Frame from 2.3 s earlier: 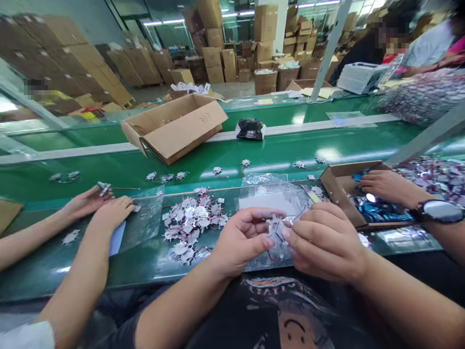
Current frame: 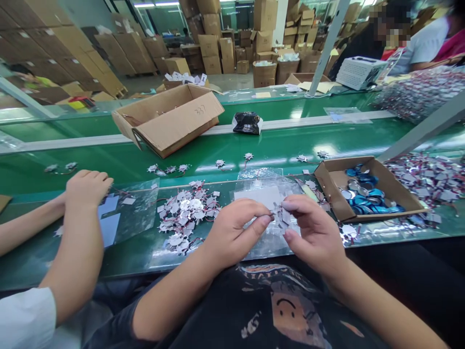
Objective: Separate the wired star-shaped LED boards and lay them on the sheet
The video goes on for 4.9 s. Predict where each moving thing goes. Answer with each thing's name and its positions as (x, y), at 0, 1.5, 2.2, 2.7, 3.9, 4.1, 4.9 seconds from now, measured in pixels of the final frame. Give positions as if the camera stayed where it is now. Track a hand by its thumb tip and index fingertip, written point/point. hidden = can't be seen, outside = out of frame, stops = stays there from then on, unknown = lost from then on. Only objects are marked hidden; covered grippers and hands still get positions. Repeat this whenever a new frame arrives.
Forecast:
star-shaped LED board with wire: (281, 217) (274, 220) (279, 219) (269, 215) (273, 243) stops
left hand: (269, 221)/(274, 224) (269, 231)/(271, 234) (275, 237)/(282, 207) (273, 230)/(274, 204) (278, 246)/(283, 227) (283, 218)/(284, 205) (285, 209)/(286, 198)
right hand: (284, 229)/(284, 207) (284, 234)/(283, 218) (288, 226)/(286, 213) (277, 224)/(276, 214) (289, 199)/(287, 200) stops

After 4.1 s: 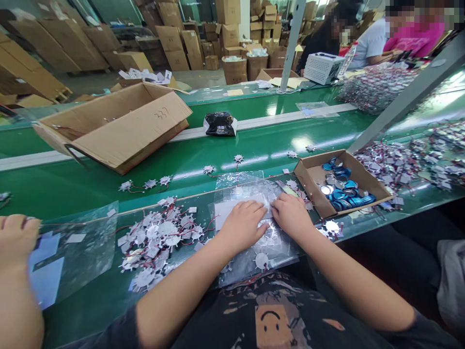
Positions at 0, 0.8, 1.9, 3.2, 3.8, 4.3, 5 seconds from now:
star-shaped LED board with wire: (262, 260) (262, 260) (262, 260) (264, 230) (248, 235) (246, 235) (245, 228)
left hand: (269, 227)/(268, 212) (270, 216)/(269, 203) (271, 218)/(268, 202) (245, 240)/(258, 248) (245, 245)/(250, 217) (243, 244)/(252, 221) (242, 238)/(252, 219)
right hand: (274, 208)/(272, 209) (274, 207)/(271, 206) (271, 204)/(271, 207) (272, 231)/(274, 217) (256, 250)/(247, 226) (256, 247)/(252, 219) (254, 249)/(255, 206)

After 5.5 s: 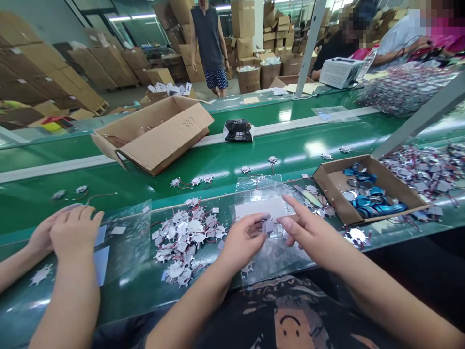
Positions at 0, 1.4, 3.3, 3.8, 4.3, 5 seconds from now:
star-shaped LED board with wire: (268, 225) (252, 164) (246, 171) stops
star-shaped LED board with wire: (246, 170) hidden hidden hidden (292, 237) (291, 243)
left hand: (267, 234)/(271, 216) (252, 170)/(248, 166) unknown
right hand: (283, 219)/(282, 196) (321, 210)/(316, 197) (297, 213)/(290, 211) (294, 219)/(290, 218) (310, 230)/(314, 233) (297, 244)/(301, 244)

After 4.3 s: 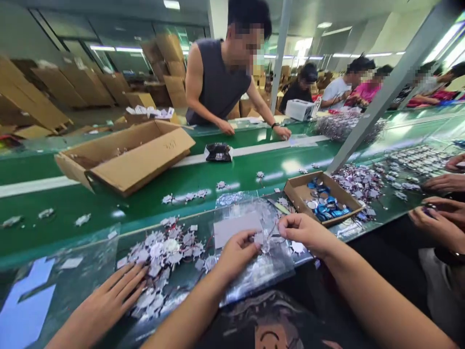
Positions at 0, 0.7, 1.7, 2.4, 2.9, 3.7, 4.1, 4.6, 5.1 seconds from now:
star-shaped LED board with wire: (262, 240) (263, 245) (260, 246) (261, 244) (244, 238) (243, 252) (252, 229) (247, 229) (238, 233)
right hand: (277, 234)/(282, 238) (267, 248)/(271, 248) (264, 245)/(268, 248) (264, 242)/(268, 244) (264, 231)/(264, 223) (236, 253)/(239, 248) (253, 236)/(256, 234) (248, 239)/(253, 230) unknown

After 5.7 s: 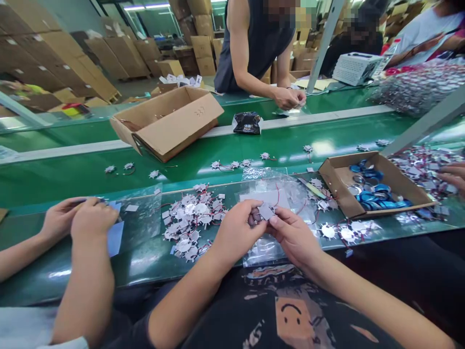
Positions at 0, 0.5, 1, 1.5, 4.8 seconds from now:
left hand: (261, 221)/(264, 207) (264, 219)/(268, 206) (266, 218)/(268, 208) (263, 220)/(267, 213) (239, 230)/(242, 216)
right hand: (271, 217)/(265, 210) (272, 216)/(269, 206) (268, 210)/(264, 210) (268, 213)/(256, 211) (294, 229)/(290, 219)

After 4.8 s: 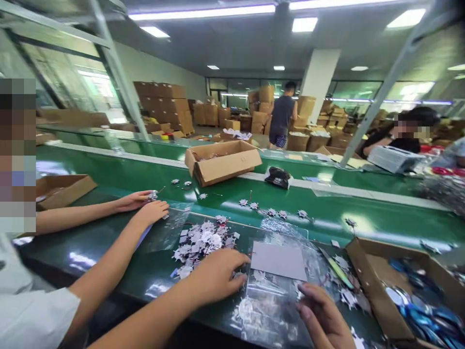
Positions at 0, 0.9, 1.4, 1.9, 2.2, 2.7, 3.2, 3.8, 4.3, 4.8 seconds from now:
star-shaped LED board with wire: (283, 214) (283, 214) (327, 210) (367, 303) (378, 307) (408, 329) (361, 322) (345, 334) (315, 322) (317, 313)
star-shaped LED board with wire: (272, 212) (295, 213) (305, 208) (350, 308) (310, 300) (322, 298) (332, 296) stops
left hand: (245, 277)/(252, 264) (289, 217)/(294, 211) (304, 216)/(309, 209) (340, 316)/(358, 299) (306, 309)/(321, 292) (339, 305)/(354, 302) (356, 334)/(352, 314) outside/(332, 307) (298, 332)/(315, 294) (284, 299)/(278, 255)
right hand: (307, 307)/(303, 292) (362, 344)/(355, 325) outside/(370, 340) (357, 311)/(344, 300) (365, 317)/(356, 309) (401, 346)/(390, 331) (356, 345)/(356, 321) (350, 328)/(345, 326) (321, 338)/(317, 303) (325, 323)/(318, 311)

